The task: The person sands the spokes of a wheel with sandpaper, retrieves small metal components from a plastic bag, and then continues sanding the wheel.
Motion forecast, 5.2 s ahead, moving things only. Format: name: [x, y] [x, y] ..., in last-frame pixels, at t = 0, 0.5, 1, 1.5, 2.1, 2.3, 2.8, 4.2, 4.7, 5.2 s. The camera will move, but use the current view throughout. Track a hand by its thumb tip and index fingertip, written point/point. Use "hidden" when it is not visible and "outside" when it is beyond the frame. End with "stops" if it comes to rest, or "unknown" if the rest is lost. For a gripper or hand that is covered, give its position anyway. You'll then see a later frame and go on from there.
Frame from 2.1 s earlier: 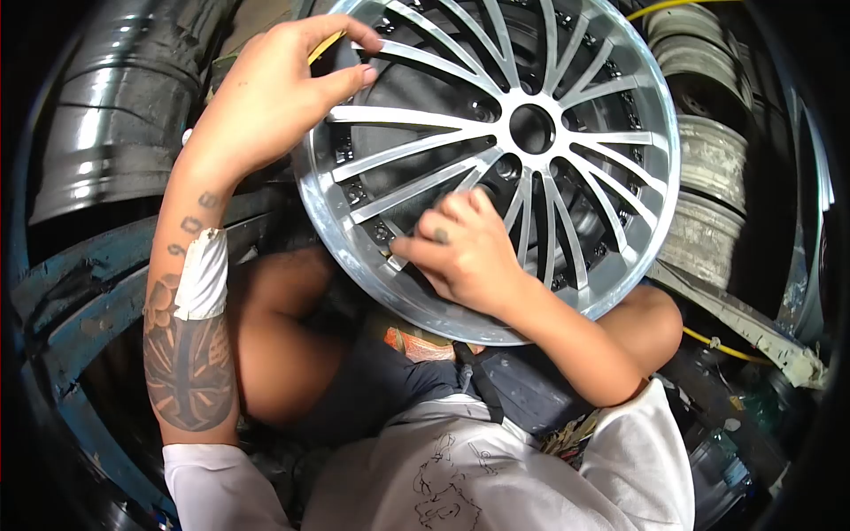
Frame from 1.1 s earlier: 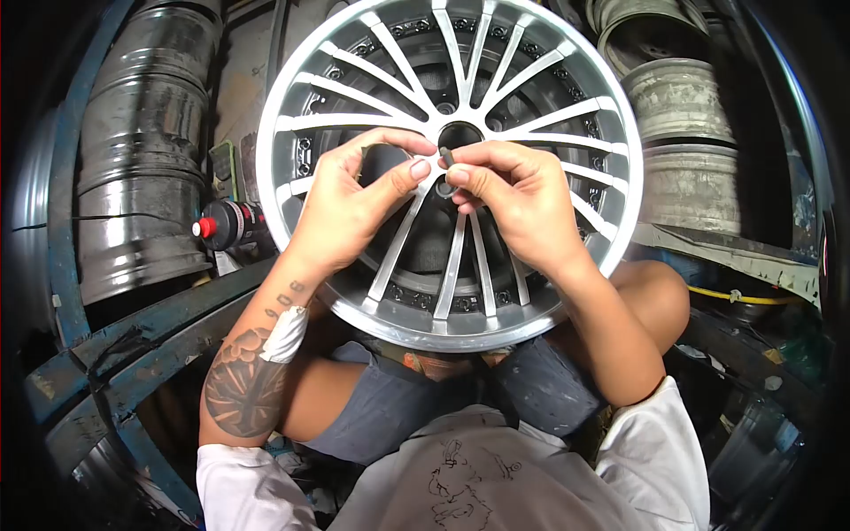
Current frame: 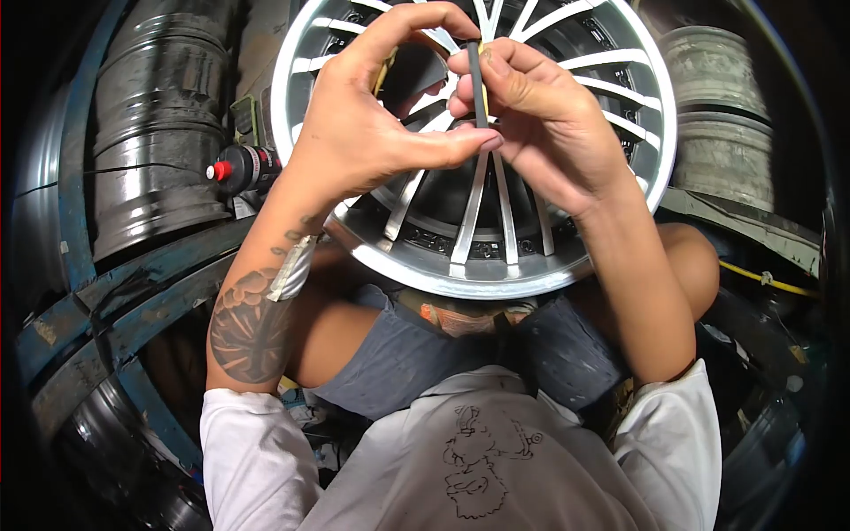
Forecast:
small folded sandpaper strip: [477, 85] [522, 94] [493, 72] [483, 66] [487, 94] [476, 159] [458, 253] [445, 256] [449, 258] [453, 260]
black and yellow sandpaper sheet: [409, 73] [451, 76] [416, 59] [412, 47] [436, 81] [414, 97] hidden hidden hidden hidden
left hand: [474, 129]/[451, 14] [514, 135]/[517, 30] [484, 76]/[477, 61] [474, 56]/[475, 46] [469, 83]/[458, 83] [457, 108]/[447, 117] [318, 65]/[317, 64] [336, 85]/[336, 74] unknown
right hand: [501, 53]/[462, 62] [543, 59]/[513, 60] [505, 86]/[504, 64] [491, 74]/[510, 30] [495, 104]/[495, 84] [494, 124]/[493, 106] [472, 254]/[467, 247] [465, 261]/[459, 252] unknown

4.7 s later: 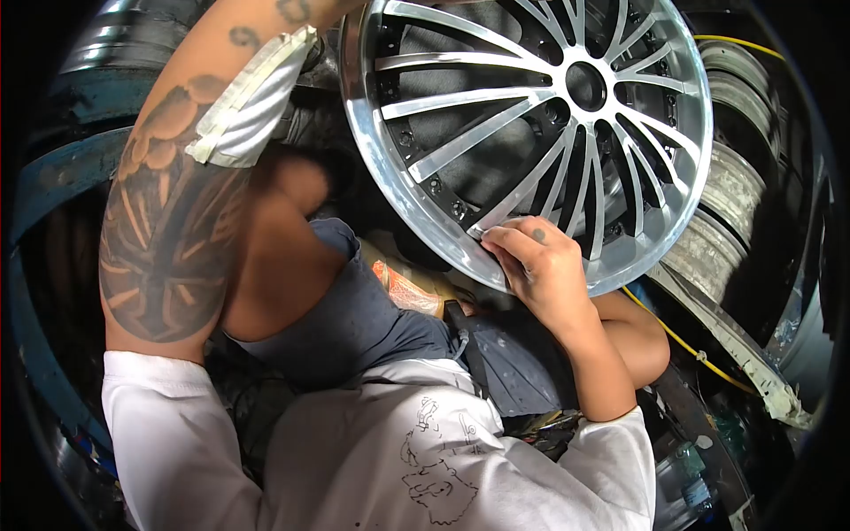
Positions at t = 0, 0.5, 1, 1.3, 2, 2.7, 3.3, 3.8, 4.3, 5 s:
small folded sandpaper strip: [479, 234] [480, 237] [489, 230] [496, 224] [530, 198] [688, 232] [628, 201] hidden hidden hidden
black and yellow sandpaper sheet: hidden hidden [532, 14] [540, 20] [437, 161] [660, 174] [603, 156] hidden hidden [571, 152]

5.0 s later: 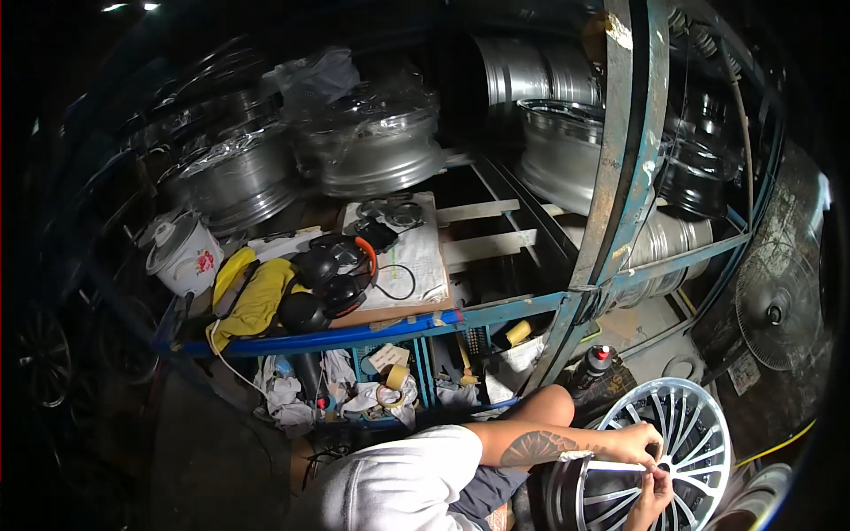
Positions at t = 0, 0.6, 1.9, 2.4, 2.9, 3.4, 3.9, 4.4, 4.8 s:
black and yellow sandpaper sheet: [652, 449] [633, 455] [595, 366] [598, 392] [605, 412] [623, 443] [659, 460] [674, 480] [664, 493]
left hand: [647, 469]/[651, 462] [634, 478]/[637, 470] [605, 368]/[608, 366] [603, 404]/[583, 411] [607, 422]/[593, 418] [624, 447]/[609, 452] [654, 478]/[653, 466] [667, 493]/[668, 483] [662, 493]/[671, 490]
right hand: [648, 477]/[649, 469] [634, 476]/[637, 478] [653, 460]/[658, 461] [651, 453]/[655, 452] [650, 464]/[653, 464] [636, 470]/[639, 467] [667, 486]/[671, 477] [666, 510]/[670, 503] [660, 505]/[661, 502]

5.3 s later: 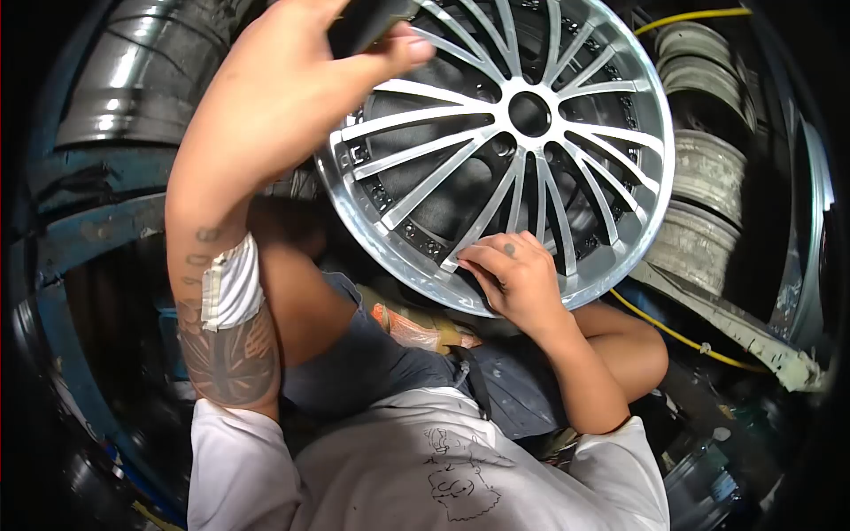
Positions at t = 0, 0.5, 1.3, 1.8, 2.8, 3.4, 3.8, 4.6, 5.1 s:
small folded sandpaper strip: [456, 259] [445, 267] [439, 265] [448, 264] [467, 252] [446, 267] [445, 267] [446, 264] [441, 258]
black and yellow sandpaper sheet: [369, 23] [363, 36] [387, 46] [363, 55] [373, 67] [353, 65] [342, 61] [382, 72] [376, 64]
left hand: [420, 47]/[400, 55] [363, 61]/[349, 35] [409, 73]/[369, 48] [428, 58]/[393, 75] [412, 83]/[398, 94] [386, 95]/[347, 72] [371, 98]/[341, 85] [413, 108]/[385, 98] [417, 103]/[394, 99]
right hand: [468, 264]/[470, 258] [457, 272]/[460, 265] [454, 271]/[454, 264] [456, 271]/[460, 264] [477, 259]/[477, 252] [457, 272]/[461, 266] [453, 271]/[455, 265] [457, 269]/[462, 264] [459, 267]/[462, 262]

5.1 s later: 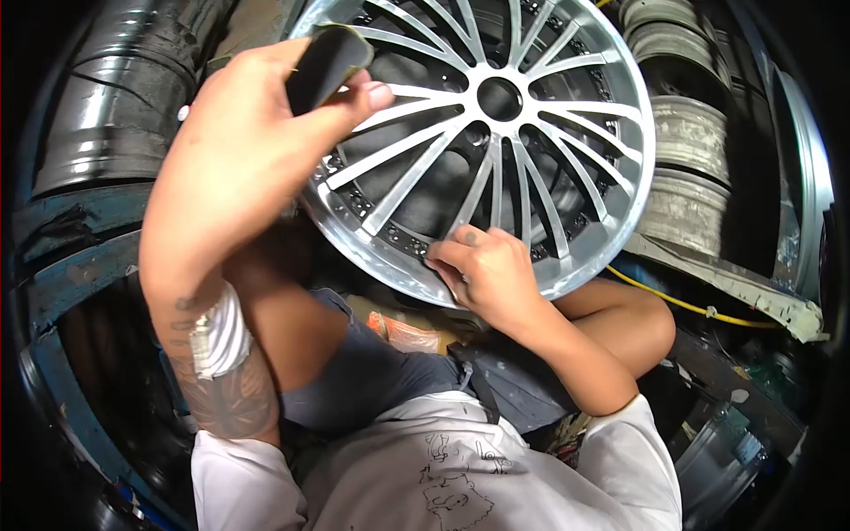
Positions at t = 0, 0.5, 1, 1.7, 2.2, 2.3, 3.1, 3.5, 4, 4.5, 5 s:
small folded sandpaper strip: [426, 258] [434, 265] [428, 267] [432, 265] [436, 263] [433, 264] [438, 257] [434, 267] [436, 268] [562, 222] hidden
black and yellow sandpaper sheet: [327, 66] [299, 71] [280, 85] [304, 93] [322, 89] [329, 93] [309, 82] [321, 90] [319, 87] [444, 227] [443, 226]
left hand: [373, 99]/[350, 99] [345, 97]/[326, 98] [319, 101]/[297, 93] [349, 115]/[331, 108] [340, 113]/[318, 97] [352, 119]/[328, 97] [336, 110]/[314, 90] [343, 122]/[319, 100] [335, 118]/[321, 100] [441, 258]/[422, 223] [438, 254]/[428, 220]
right hand: [446, 264]/[448, 258] [449, 269]/[444, 261] [441, 268]/[440, 260] [449, 269]/[448, 262] [453, 270]/[449, 262] [448, 271]/[446, 261] [454, 264]/[448, 255] [449, 274]/[443, 264] [448, 271]/[443, 262] [557, 223]/[560, 212] [542, 268]/[529, 246]

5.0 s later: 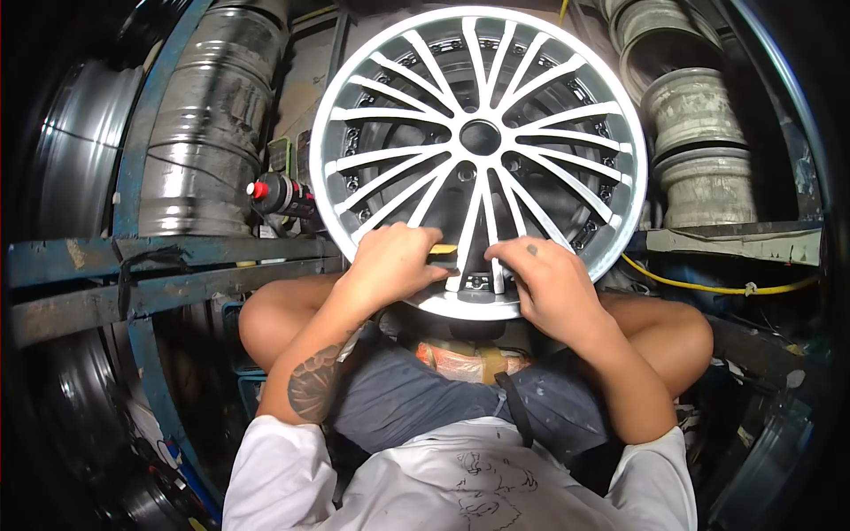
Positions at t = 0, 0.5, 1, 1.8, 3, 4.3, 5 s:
black and yellow sandpaper sheet: [442, 251] [441, 234] [413, 252] [517, 156] [491, 268] [456, 421] [451, 450]
clear plastic zip bag: hidden hidden hidden hidden [389, 506] [319, 424] [349, 365]
left hand: [440, 273]/[430, 248] [432, 283]/[408, 251] [297, 444]/[300, 442] [347, 499]/[347, 495] [382, 506]/[379, 497] [195, 415]/[202, 344] [356, 430]/[352, 399]
right hand: [522, 270]/[499, 251] [451, 241]/[443, 203] [418, 262]/[411, 246] [527, 150]/[530, 141] [507, 249]/[504, 245] [408, 420]/[399, 413] [438, 422]/[416, 427]

